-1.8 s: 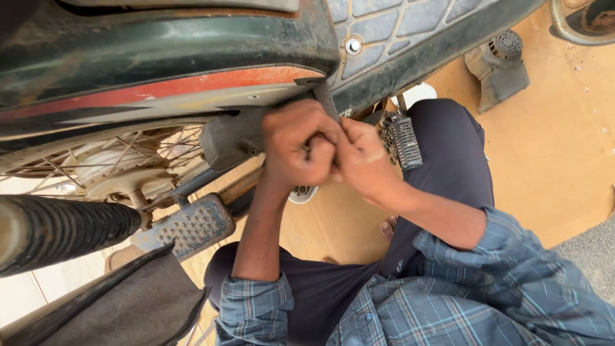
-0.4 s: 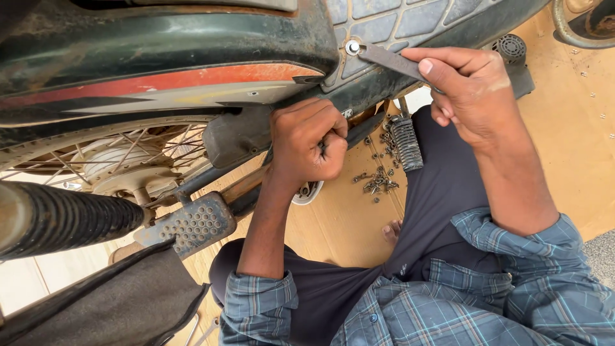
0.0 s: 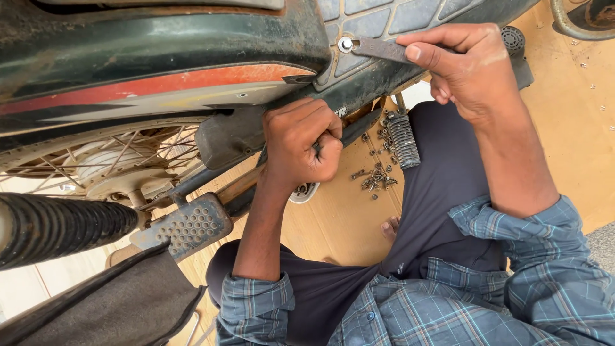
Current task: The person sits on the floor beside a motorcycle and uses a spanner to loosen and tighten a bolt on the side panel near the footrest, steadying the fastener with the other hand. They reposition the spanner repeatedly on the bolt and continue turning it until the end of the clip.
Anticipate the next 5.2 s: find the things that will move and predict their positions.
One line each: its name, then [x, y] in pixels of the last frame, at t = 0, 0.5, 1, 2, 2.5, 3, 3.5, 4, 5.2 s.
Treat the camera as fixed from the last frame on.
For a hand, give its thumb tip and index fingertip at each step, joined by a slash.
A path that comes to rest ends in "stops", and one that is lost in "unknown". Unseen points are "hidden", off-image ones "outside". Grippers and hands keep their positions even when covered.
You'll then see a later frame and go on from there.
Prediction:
flat dark metal spanner: [394, 51] [389, 49] [381, 45] [364, 82] [334, 90] [377, 87] [387, 79] [390, 77] [372, 72]
left hand: [322, 133]/[325, 135] [321, 133]/[324, 135] [321, 133]/[324, 135] [323, 130]/[326, 134] [309, 130]/[321, 130] [328, 131]/[337, 133] [345, 118]/[335, 77] [343, 117]/[333, 66] [343, 123]/[329, 63]
right hand: [411, 49]/[405, 40] [408, 44]/[407, 38] [396, 40]/[389, 33] [379, 96]/[369, 75] [322, 143]/[354, 84] [390, 106]/[380, 78] [401, 94]/[390, 69] [404, 90]/[396, 66] [381, 88]/[375, 63]

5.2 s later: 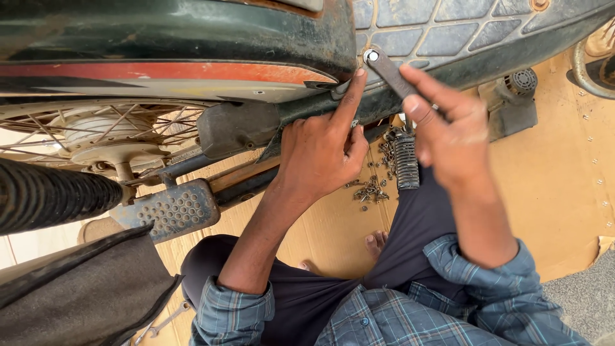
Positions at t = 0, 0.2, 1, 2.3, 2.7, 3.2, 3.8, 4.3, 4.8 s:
flat dark metal spanner: [399, 84] [398, 89] [406, 99] [393, 97] [389, 97] [385, 79] [398, 86] [391, 96] [427, 85]
left hand: [358, 131]/[357, 66] [357, 133]/[357, 67] [356, 144]/[355, 66] [352, 150]/[353, 74] [356, 151]/[352, 73] [401, 137]/[418, 83] [493, 75]/[498, 73] [510, 49]/[513, 41] [511, 42]/[513, 44]
right hand: [405, 102]/[404, 74] [402, 107]/[400, 78] [407, 127]/[409, 88] [387, 124]/[395, 81] [380, 125]/[393, 83] [392, 123]/[403, 88] [392, 130]/[413, 78] [394, 132]/[405, 100] [454, 101]/[460, 75]

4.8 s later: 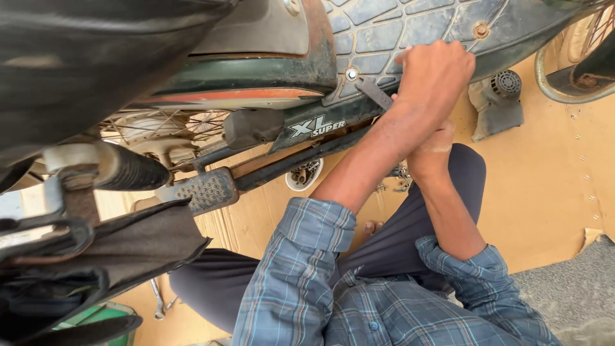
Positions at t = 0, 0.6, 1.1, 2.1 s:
flat dark metal spanner: [382, 99] [375, 94] [372, 90] [375, 88]
left hand: [445, 70]/[447, 71] [434, 76]/[433, 83] [443, 75]/[440, 69] [441, 75]/[437, 70]
right hand: [400, 111]/[405, 93] [392, 100]/[399, 77] [412, 88]/[404, 77] [412, 80]/[410, 67]

